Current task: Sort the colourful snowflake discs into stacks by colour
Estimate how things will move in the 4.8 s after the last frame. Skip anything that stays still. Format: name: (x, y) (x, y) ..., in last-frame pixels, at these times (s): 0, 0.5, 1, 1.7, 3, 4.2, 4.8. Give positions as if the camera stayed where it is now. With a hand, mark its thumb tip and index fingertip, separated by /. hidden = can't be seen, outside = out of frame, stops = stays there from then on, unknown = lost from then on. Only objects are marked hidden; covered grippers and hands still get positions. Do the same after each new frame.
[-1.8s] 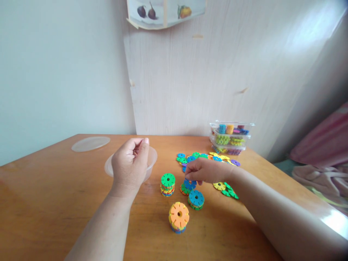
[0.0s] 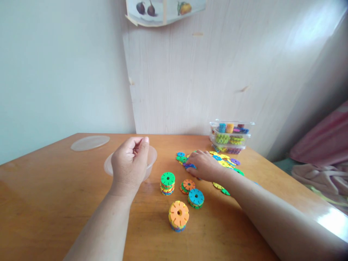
blue snowflake disc: hidden hidden (194, 166) (192, 182) hidden hidden hidden
purple snowflake disc: hidden hidden hidden (186, 169) (190, 183) hidden hidden
right hand: (188, 170)/(187, 167) (196, 164)/(195, 165) (193, 169)/(191, 168) (188, 179)/(186, 178) (194, 181)/(193, 184) (190, 176)/(189, 177) (194, 176)/(193, 169)

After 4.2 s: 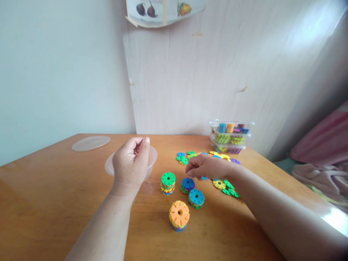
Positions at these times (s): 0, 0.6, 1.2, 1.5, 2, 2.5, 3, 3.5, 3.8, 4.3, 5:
light blue snowflake disc: hidden (193, 170) (187, 182) (187, 182) hidden hidden hidden hidden hidden hidden hidden
green snowflake disc: hidden hidden (195, 172) (195, 170) (187, 180) (187, 182) (187, 182) (187, 182) (187, 182) hidden hidden
purple snowflake disc: hidden hidden hidden hidden hidden (197, 172) (193, 165) (190, 183) (189, 185) stops
right hand: (190, 176)/(189, 177) (195, 176)/(194, 169) (202, 178)/(198, 168) (196, 178)/(195, 170) (191, 187)/(189, 174) (200, 181)/(197, 171) (195, 163)/(197, 167) (191, 180)/(192, 183) (190, 179)/(190, 182) (192, 178)/(185, 173) (193, 169)/(191, 165)

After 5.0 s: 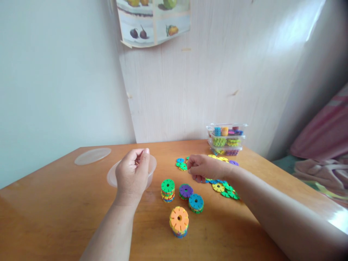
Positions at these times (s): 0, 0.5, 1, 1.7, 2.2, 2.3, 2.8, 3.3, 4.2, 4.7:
blue snowflake disc: hidden (256, 186) (254, 185) (241, 184) (223, 205) (223, 205) (223, 205) (223, 205) (223, 205) hidden
yellow snowflake disc: hidden hidden hidden hidden hidden hidden (236, 178) (218, 201) (218, 201) hidden
left hand: (147, 152)/(148, 154) (148, 152)/(147, 155) (149, 154)/(146, 155) (150, 155)/(147, 156) (150, 154)/(147, 154) (150, 155)/(147, 155) (150, 155)/(147, 155) (151, 155)/(149, 156) stops
right hand: (192, 175)/(190, 171) (216, 164)/(211, 162) (255, 185)/(250, 177) (239, 182)/(238, 182) (229, 179)/(226, 180) (237, 175)/(236, 173) (238, 176)/(242, 180) (224, 186)/(223, 187) (229, 175)/(229, 175) (224, 202)/(220, 200)

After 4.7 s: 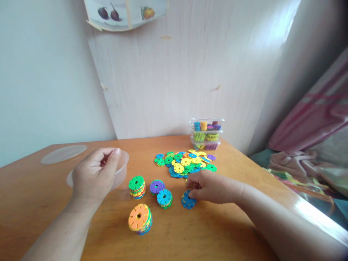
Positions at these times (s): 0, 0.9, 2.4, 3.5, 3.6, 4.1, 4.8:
green snowflake disc: hidden (206, 171) (190, 198) hidden hidden hidden hidden
green snowflake disc: hidden hidden (204, 176) (191, 196) (191, 196) hidden hidden
green snowflake disc: hidden hidden hidden hidden (204, 172) (193, 196) (193, 196)
right hand: (194, 197)/(191, 195) (211, 172)/(212, 170) (205, 171)/(211, 173) (207, 170)/(210, 169) (205, 168)/(210, 169) (197, 178)/(198, 178) (203, 163)/(207, 169)

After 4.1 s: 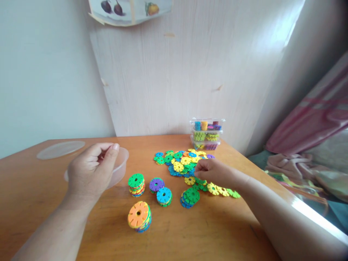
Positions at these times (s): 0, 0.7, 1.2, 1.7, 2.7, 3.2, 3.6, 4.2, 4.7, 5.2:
blue snowflake disc: hidden hidden (195, 191) (190, 195) (188, 198) (188, 198) (187, 198) (184, 198) stops
right hand: (196, 177)/(198, 177) (203, 162)/(206, 168) (197, 188)/(202, 194) (191, 193)/(190, 192) (191, 211)/(188, 192) (191, 215)/(189, 195) (191, 216)/(189, 197) (190, 212)/(192, 201) (188, 216)/(186, 201) (212, 168)/(211, 167)

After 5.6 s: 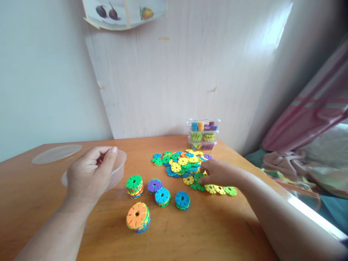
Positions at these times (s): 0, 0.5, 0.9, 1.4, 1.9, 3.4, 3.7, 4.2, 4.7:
green snowflake disc: (200, 178) (200, 180) (189, 191) (183, 198) (183, 198) hidden hidden hidden hidden
yellow snowflake disc: hidden hidden hidden (210, 187) (210, 183) (184, 199) (184, 199) hidden hidden
yellow snowflake disc: hidden hidden hidden hidden hidden (219, 186) (214, 179) (188, 194) (186, 195)
right hand: (201, 183)/(202, 176) (201, 187)/(200, 177) (192, 201)/(188, 187) (210, 187)/(210, 179) (212, 192)/(207, 183) (218, 193)/(218, 183) (214, 187)/(211, 179) (185, 204)/(179, 195) (222, 185)/(224, 180)

